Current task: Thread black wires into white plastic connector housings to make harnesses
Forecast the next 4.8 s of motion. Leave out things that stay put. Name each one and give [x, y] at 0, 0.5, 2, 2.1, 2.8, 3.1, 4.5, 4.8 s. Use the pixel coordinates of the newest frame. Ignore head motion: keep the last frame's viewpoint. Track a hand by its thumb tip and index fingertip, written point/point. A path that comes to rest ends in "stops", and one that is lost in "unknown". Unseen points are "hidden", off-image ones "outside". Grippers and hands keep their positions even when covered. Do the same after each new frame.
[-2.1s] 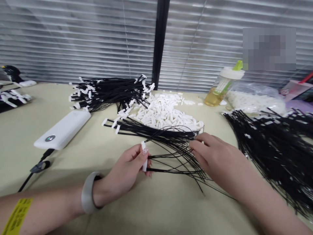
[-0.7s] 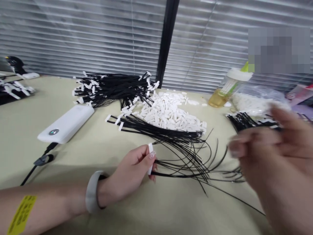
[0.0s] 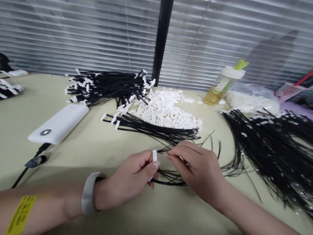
left hand: [162, 162]/[159, 172] [159, 157]/[155, 169] [157, 160]/[154, 171] [158, 160]/[153, 171] [159, 164]/[154, 175] [159, 164]/[154, 175] [155, 155]/[152, 165] [155, 156]/[152, 168]
right hand: [175, 155]/[168, 158] [175, 155]/[170, 154] [192, 154]/[183, 149] [188, 161]/[177, 151] [175, 156]/[173, 164] [175, 158]/[175, 167] [166, 172]/[165, 179] [165, 173]/[168, 180]

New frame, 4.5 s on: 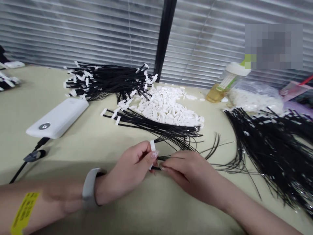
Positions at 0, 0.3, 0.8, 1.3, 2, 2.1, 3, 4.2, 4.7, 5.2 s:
white connector housing with black wires: [153, 153] [154, 154] [154, 154] [149, 150] [152, 154] [153, 154] [153, 154] [149, 149] stops
left hand: [157, 151]/[154, 162] [158, 152]/[154, 164] [158, 153]/[154, 164] [155, 143]/[152, 156] [156, 147]/[155, 161] [157, 148]/[155, 162] [158, 147]/[155, 161] [153, 141]/[151, 155] stops
right hand: [167, 169]/[166, 176] [167, 170]/[170, 176] [169, 170]/[169, 175] [241, 125]/[243, 105] [175, 157]/[170, 157] [177, 155]/[171, 156] [178, 164]/[170, 166] [169, 168]/[168, 170] [170, 169]/[169, 174] [170, 167]/[167, 170]

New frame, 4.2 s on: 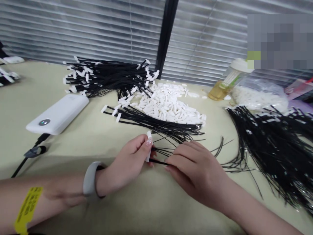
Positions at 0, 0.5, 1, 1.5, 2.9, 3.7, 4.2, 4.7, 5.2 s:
white connector housing with black wires: [149, 146] [151, 147] [150, 148] [152, 149] [152, 150] stops
left hand: [153, 139]/[151, 153] [154, 141]/[152, 155] [154, 141]/[152, 155] [155, 144]/[153, 157] [155, 145]/[154, 157] [157, 147]/[156, 160] stops
right hand: [169, 165]/[168, 168] [171, 167]/[170, 172] [170, 165]/[167, 168] [171, 167]/[170, 173] [199, 144]/[190, 132] [177, 150]/[190, 162] [177, 150]/[189, 162] [176, 148]/[185, 161] [180, 150]/[176, 154]

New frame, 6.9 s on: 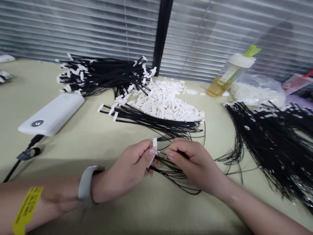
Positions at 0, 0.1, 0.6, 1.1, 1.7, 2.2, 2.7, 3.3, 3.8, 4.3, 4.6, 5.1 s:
white connector housing with black wires: [154, 152] [153, 152] [154, 153] [156, 154] [152, 151] [147, 146] [144, 142] [150, 148] [151, 149] [148, 147] [149, 147] [154, 152]
left hand: [157, 148]/[155, 161] [157, 148]/[155, 161] [157, 150]/[157, 161] [159, 153]/[161, 164] [155, 145]/[153, 158] [151, 140]/[150, 152] [149, 136]/[148, 148] [153, 143]/[151, 156] [154, 144]/[151, 157] [152, 139]/[151, 152] [154, 141]/[152, 155] [158, 147]/[154, 161]
right hand: [168, 152]/[173, 164] [169, 152]/[172, 164] [168, 150]/[170, 160] [168, 153]/[169, 161] [185, 140]/[185, 119] [200, 137]/[206, 128] unknown

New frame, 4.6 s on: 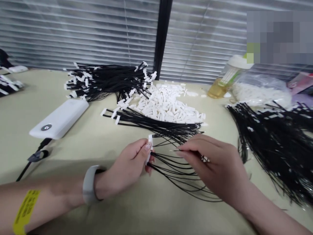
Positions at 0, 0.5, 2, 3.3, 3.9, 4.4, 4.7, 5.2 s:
white connector housing with black wires: [149, 149] [154, 154] [151, 148] [151, 150] [153, 153] [156, 155] [142, 142] [142, 141]
left hand: [154, 143]/[152, 157] [157, 149]/[154, 163] [154, 143]/[152, 156] [155, 144]/[152, 157] [156, 149]/[154, 162] [158, 152]/[155, 166] [145, 134]/[147, 146] [144, 135]/[144, 147]
right hand: [186, 152]/[181, 153] [173, 157]/[167, 159] [168, 164]/[170, 172] [283, 111]/[299, 76] [171, 154]/[171, 162] [167, 155]/[167, 164] [194, 138]/[200, 143] [186, 165]/[195, 176]

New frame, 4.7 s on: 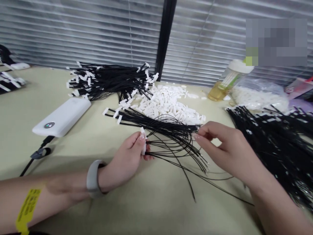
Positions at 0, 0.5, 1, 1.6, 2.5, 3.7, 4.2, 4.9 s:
white connector housing with black wires: [144, 141] [144, 141] [142, 139] [140, 140] [153, 152] [141, 139] [141, 139] [151, 149]
left hand: [146, 133]/[148, 145] [145, 134]/[146, 147] [145, 132]/[145, 142] [144, 131]/[143, 141] [156, 147]/[156, 160] [145, 132]/[145, 143] [144, 131]/[144, 140] [154, 144]/[153, 156]
right hand: [195, 139]/[200, 144] [186, 165]/[195, 175] [189, 185]/[190, 186] [239, 112]/[232, 119] [176, 156]/[171, 159] [185, 160]/[193, 146] [197, 147]/[200, 149] [201, 144]/[198, 142]

